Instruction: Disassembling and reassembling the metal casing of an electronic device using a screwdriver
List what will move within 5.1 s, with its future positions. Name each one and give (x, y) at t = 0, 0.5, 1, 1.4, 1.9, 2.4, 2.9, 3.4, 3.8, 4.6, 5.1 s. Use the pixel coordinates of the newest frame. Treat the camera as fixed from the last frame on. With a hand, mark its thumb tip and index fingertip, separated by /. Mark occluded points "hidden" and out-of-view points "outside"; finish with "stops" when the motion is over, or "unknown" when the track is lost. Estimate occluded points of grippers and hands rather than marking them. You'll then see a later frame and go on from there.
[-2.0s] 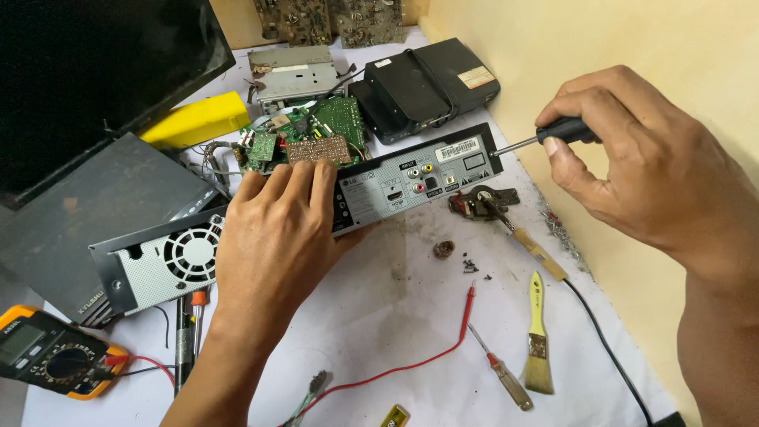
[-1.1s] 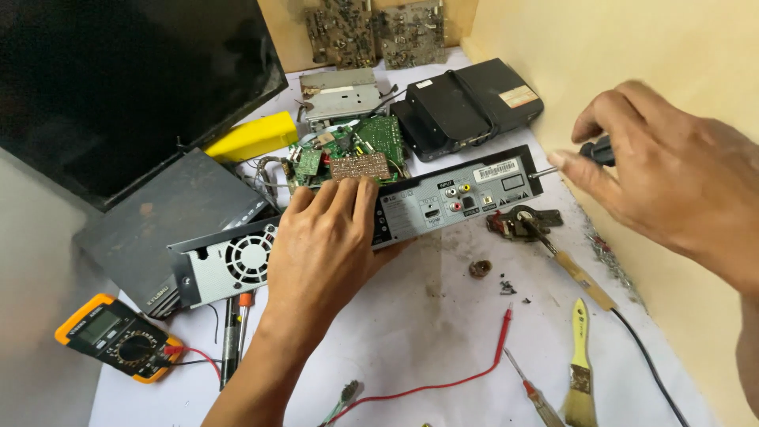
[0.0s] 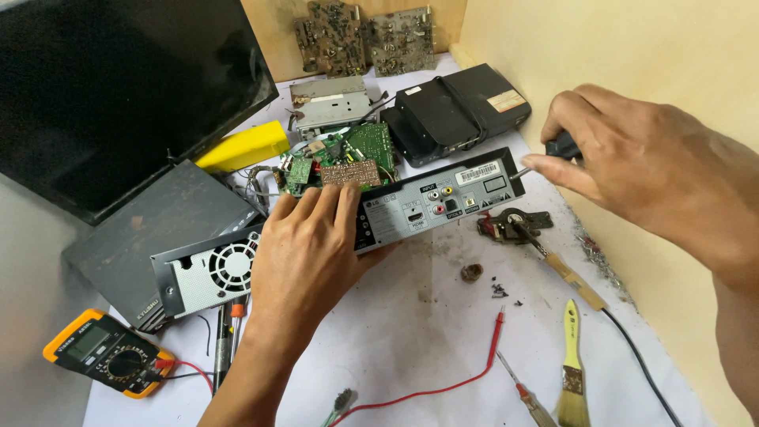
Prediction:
black LG DVD player: (342, 225) (342, 227) (341, 226) (341, 225) (344, 220) (342, 221) (342, 220) (342, 219) (344, 221) (341, 217) (356, 211)
black-handled screwdriver: (555, 152) (556, 155) (555, 161) (554, 160) (646, 187) (554, 282) (529, 293) (549, 291) (461, 193) (441, 157) (221, 261)
small black screw: hidden hidden hidden hidden hidden hidden hidden (518, 285) (423, 171) (398, 133) (170, 280)
left hand: (397, 245)/(349, 203) (394, 249)/(351, 195) (393, 244)/(350, 202) (396, 242)/(351, 201) (392, 234)/(355, 179) (402, 232)/(351, 188) (399, 235)/(350, 189) (402, 235)/(351, 189) (398, 226)/(353, 192) (247, 286)/(196, 228) (245, 275)/(186, 214)
right hand: (533, 166)/(563, 139) (537, 181)/(544, 147) (526, 188)/(568, 152) (537, 184)/(557, 148) (615, 179)/(607, 165) (548, 282)/(539, 286) (514, 294)/(514, 286) (519, 287)/(519, 284) (427, 175)/(431, 164) (404, 126)/(413, 123) (180, 287)/(165, 271)

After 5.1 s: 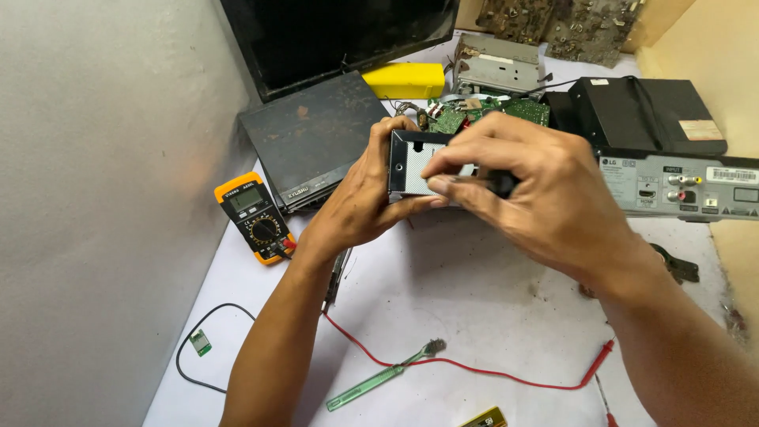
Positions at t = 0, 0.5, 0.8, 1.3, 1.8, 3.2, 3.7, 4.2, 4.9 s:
black LG DVD player: (602, 184) (585, 180) (582, 180) (584, 180) (587, 178) (520, 202) (518, 205) (589, 197) (696, 185)
black-handled screwdriver: (489, 180) (453, 160) (448, 170) (440, 158) (442, 157) (438, 132) (424, 134) hidden hidden
small black screw: (426, 179) (395, 166) hidden hidden hidden (392, 168) stops
left hand: (439, 202)/(411, 123) (439, 202)/(415, 128) (440, 201)/(413, 125) (438, 201)/(431, 152) (439, 203)/(438, 165) (444, 201)/(416, 122) (443, 199)/(419, 130) (429, 203)/(418, 181) (424, 199)/(414, 170)
right hand: (435, 189)/(427, 169) (401, 167)/(396, 148) (402, 168)/(393, 157) (394, 167)/(422, 161) (395, 168)/(415, 160) (411, 164)/(421, 132) (403, 161)/(406, 134) (426, 138)/(420, 150) (441, 148)/(419, 173)

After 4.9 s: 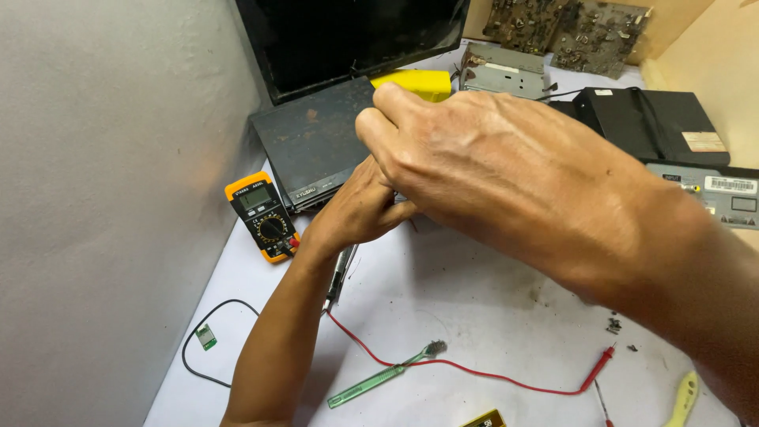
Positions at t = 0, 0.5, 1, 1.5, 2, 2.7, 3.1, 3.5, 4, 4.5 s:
black LG DVD player: (694, 190) (682, 188) (685, 190) (612, 187) (589, 252) (515, 290) (510, 290) (508, 287) (490, 288) (490, 282)
black-handled screwdriver: hidden hidden hidden hidden hidden (668, 422) (653, 413) (648, 417) (634, 423) (631, 408)
left hand: (431, 199)/(421, 171) (432, 199)/(415, 191) (417, 192)/(428, 169) (425, 199)/(413, 181) (439, 277)/(429, 199) (391, 339)/(416, 341) (394, 345)/(416, 333) (397, 350)/(384, 260) (407, 220)/(402, 216) (400, 223)/(377, 212)
right hand: (449, 148)/(428, 171) (383, 152)/(436, 142) (434, 152)/(420, 164) (441, 153)/(431, 170) unknown

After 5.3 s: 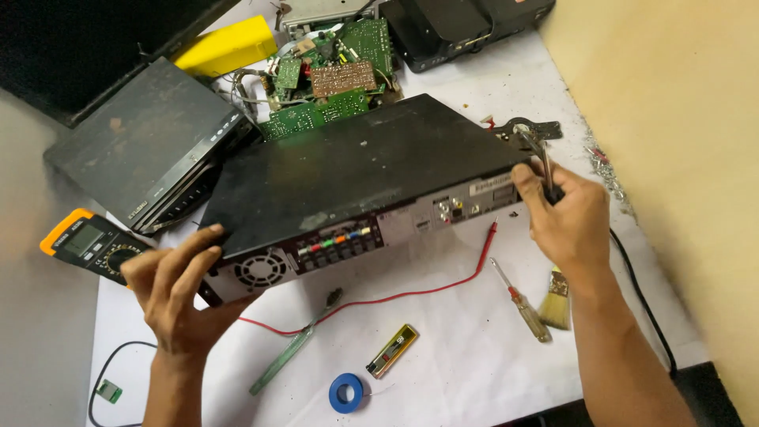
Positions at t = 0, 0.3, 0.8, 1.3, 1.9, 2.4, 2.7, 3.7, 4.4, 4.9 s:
black LG DVD player: (356, 196) (341, 139) (333, 125) (334, 121) (336, 124) (338, 125) (339, 121) (327, 118) stops
black-handled screwdriver: (550, 185) (578, 107) (545, 206) (536, 206) (541, 207) (534, 209) (543, 149) (445, 88) stops
small black screw: hidden (516, 206) (514, 209) (512, 208) (495, 203) (491, 205) (480, 147) (386, 92) (393, 91) (393, 92)
left hand: (264, 276)/(212, 251) (249, 222)/(150, 166) (244, 204)/(152, 142) (247, 203)/(156, 140) (243, 203)/(154, 138) (243, 202)/(153, 139) (245, 203)/(151, 135) (246, 197)/(160, 133) stops
right hand: (517, 167)/(528, 195) (553, 90)/(526, 108) (522, 211)/(524, 200) (517, 208)/(516, 207) (501, 213)/(505, 200) (496, 211)/(499, 204) (482, 158)/(489, 145) (402, 98)/(401, 77) (408, 97)/(408, 80) (407, 98)/(402, 81)

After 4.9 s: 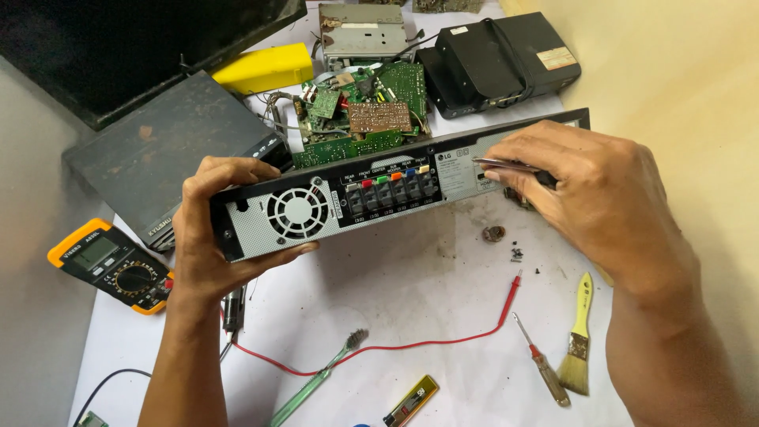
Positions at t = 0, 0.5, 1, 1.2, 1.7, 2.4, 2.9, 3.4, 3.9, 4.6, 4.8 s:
black-handled screwdriver: (536, 173) (532, 171) (530, 172) (535, 176) (539, 179) (525, 177) (555, 252) (556, 272) (545, 250) (541, 252) (544, 256)
small black screw: (484, 170) (479, 169) (477, 170) (480, 170) (481, 168) (478, 170) (511, 247) (530, 272) stops
right hand: (490, 173)/(489, 157) (486, 168)/(494, 158) (481, 172)/(486, 150) (485, 173)/(487, 157) (496, 173)/(485, 161) (487, 168)/(487, 158) (522, 258)/(516, 240) (536, 273)/(538, 263) (523, 248)/(531, 243) (521, 251)/(528, 247) (525, 255)/(529, 251)

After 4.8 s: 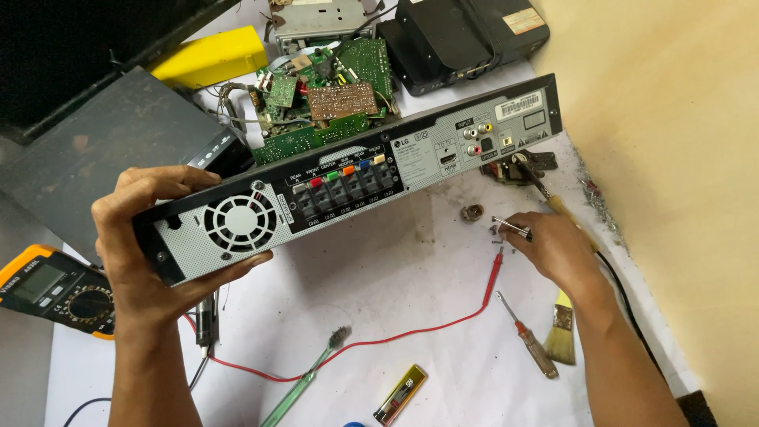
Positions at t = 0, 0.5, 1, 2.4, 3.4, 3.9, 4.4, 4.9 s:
black-handled screwdriver: (523, 231) (570, 241) (583, 254) (544, 158) (452, 142) (443, 128) (440, 139) (436, 144)
small black screw: (499, 234) (525, 246) (533, 259) (487, 138) (381, 138) (376, 132) stops
right hand: (504, 232)/(508, 227) (538, 254)/(539, 247) (539, 266)/(542, 258) (492, 134)/(500, 121) (387, 141)/(391, 122) (381, 128)/(384, 111) (380, 135)/(382, 116) (375, 136)/(387, 117)

